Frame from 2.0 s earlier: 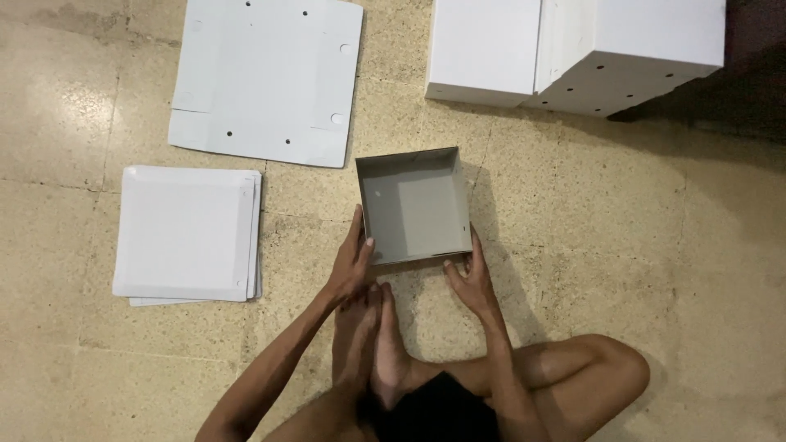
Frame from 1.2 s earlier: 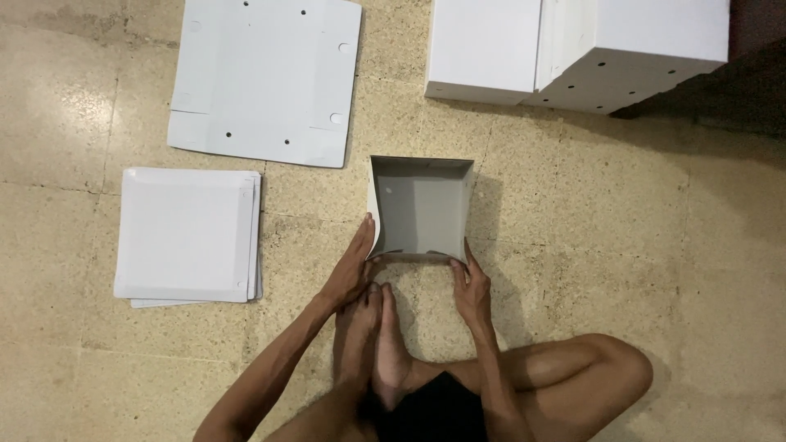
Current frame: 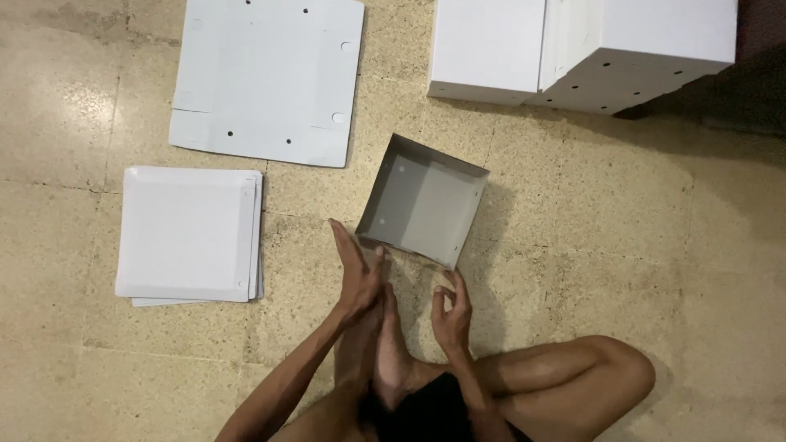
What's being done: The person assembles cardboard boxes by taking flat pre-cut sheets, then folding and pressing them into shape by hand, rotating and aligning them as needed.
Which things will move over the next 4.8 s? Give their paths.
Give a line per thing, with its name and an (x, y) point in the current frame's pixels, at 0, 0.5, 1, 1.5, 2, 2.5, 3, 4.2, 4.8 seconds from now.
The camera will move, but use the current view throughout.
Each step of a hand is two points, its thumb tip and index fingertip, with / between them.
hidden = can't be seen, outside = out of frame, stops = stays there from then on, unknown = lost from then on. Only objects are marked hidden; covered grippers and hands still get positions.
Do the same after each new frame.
open cardboard box with grey interior: (424, 204) (415, 208) (426, 218) (424, 213) (426, 215) (426, 222) stops
left hand: (383, 245)/(336, 218) (381, 244)/(358, 206) (382, 241)/(372, 210) (378, 279)/(370, 232) (374, 241)/(370, 234) (372, 252)/(363, 270) (367, 259)/(358, 267) (364, 251)/(362, 263) (386, 179)/(376, 188)
right hand: (439, 289)/(449, 269) (442, 289)/(463, 268) (455, 273)/(477, 247) (460, 262)/(466, 247) (461, 262)/(465, 255) (468, 263)/(465, 285) (467, 265)/(465, 284) (464, 262)/(469, 275) (469, 199)/(486, 198)

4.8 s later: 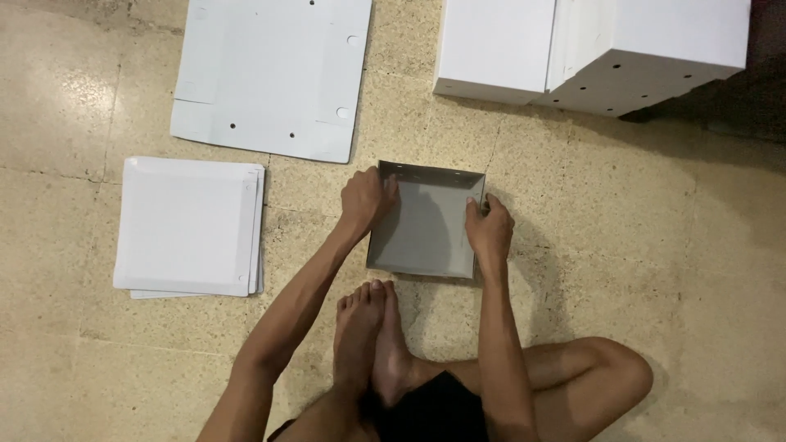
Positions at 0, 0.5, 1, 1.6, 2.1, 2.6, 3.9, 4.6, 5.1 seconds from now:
open cardboard box with grey interior: (426, 221) (426, 220) (425, 220) (425, 219) (427, 220) (429, 220) (431, 184) (433, 183) (426, 184)
left hand: (389, 177)/(378, 186) (377, 177)/(379, 185) (377, 177)/(379, 183) (376, 178)/(379, 182) (389, 174)/(377, 175) (376, 226)/(370, 200) (375, 183)/(377, 165) (374, 184)/(375, 169) (294, 223)/(303, 209)
right hand: (472, 200)/(489, 199) (485, 190)/(472, 210) (482, 192)/(471, 209) (479, 192)/(473, 204) (472, 195)/(485, 197) (476, 244)/(482, 227) (478, 208)/(479, 190) (473, 206)/(480, 192) (447, 212)/(460, 193)

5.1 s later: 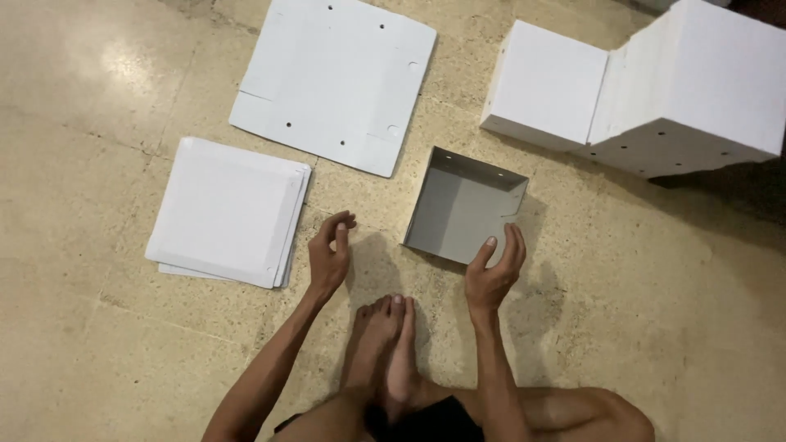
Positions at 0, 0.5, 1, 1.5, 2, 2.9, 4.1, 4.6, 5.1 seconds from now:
open cardboard box with grey interior: (465, 209) (453, 220) (453, 220) (453, 220) (453, 220) (453, 220) (453, 220) (430, 159) (442, 193)
white and grey cardboard lid sheet: (226, 212) (226, 212) (226, 212) (226, 212) (220, 221) (215, 221) (313, 183) (454, 237) (502, 265)
left hand: (341, 225)/(350, 212) (229, 250)/(227, 232) (212, 248)/(203, 233) (215, 249)/(208, 232) (218, 250)/(213, 233) (216, 249)/(211, 232) (209, 260)/(201, 248) (368, 235)/(356, 217) (392, 232)/(398, 206)
right hand: (494, 239)/(507, 223) (330, 220)/(326, 204) (248, 205)/(254, 179) (247, 191)/(254, 170) (240, 183)/(250, 179) (242, 199)/(245, 192) (360, 215)/(352, 217) (497, 284)/(489, 279) (546, 320)/(533, 311)

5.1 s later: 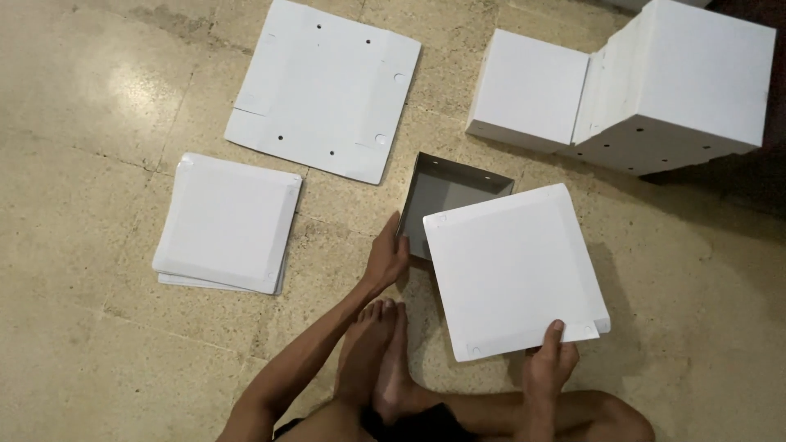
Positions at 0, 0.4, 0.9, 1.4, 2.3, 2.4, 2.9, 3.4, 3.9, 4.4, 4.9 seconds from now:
open cardboard box with grey interior: (450, 201) (438, 196) (389, 146) (371, 128) (358, 121) stops
white and grey cardboard lid sheet: (513, 271) (518, 268) (517, 267) (516, 265) (542, 252) (539, 247) (459, 248) stops
left hand: (401, 242)/(406, 216) (386, 217)/(390, 198) (331, 164)/(334, 150) (314, 144)/(319, 133) (309, 133)/(291, 117) (307, 134)/(288, 110) (392, 210)/(404, 197) (429, 217)/(441, 177) (435, 206)/(448, 182) (431, 223)/(450, 197) (454, 231)/(467, 204)
right hand: (560, 326)/(547, 317) (567, 324)/(553, 315) (566, 321)/(555, 315) (563, 319)/(554, 308) (571, 301)/(560, 303) (555, 297)/(560, 279) (415, 290)/(413, 271) (441, 264)/(438, 254) (491, 217)/(504, 196) (484, 227)/(494, 208) (462, 225)/(475, 204)

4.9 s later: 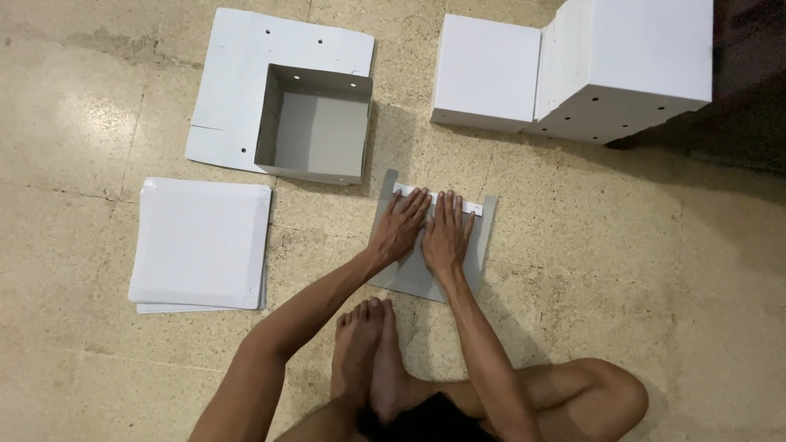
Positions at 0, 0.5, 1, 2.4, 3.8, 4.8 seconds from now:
left hand: (423, 224)/(432, 196) (423, 223)/(417, 192) (425, 223)/(429, 197) (415, 231)/(400, 213) (394, 201)/(387, 183) (391, 207)/(390, 187)
right hand: (430, 217)/(440, 195) (449, 220)/(462, 201) (440, 218)/(453, 199) (440, 202)/(447, 179) (445, 214)/(471, 199) (451, 206)/(459, 195)

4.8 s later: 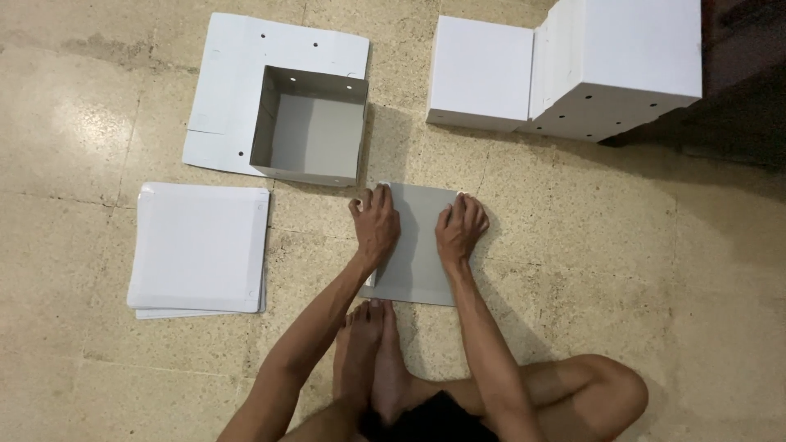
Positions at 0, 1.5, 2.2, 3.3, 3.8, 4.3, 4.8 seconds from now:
left hand: (388, 208)/(387, 188) (388, 182)/(389, 179) (388, 198)/(391, 193) (401, 222)/(411, 197) (416, 221)/(431, 200) (390, 218)/(398, 193) (413, 222)/(420, 196)
right hand: (448, 206)/(456, 195) (461, 201)/(463, 187) (463, 203)/(462, 204) (445, 221)/(448, 200) (430, 220)/(436, 198) (444, 219)/(456, 201) (430, 220)/(443, 201)

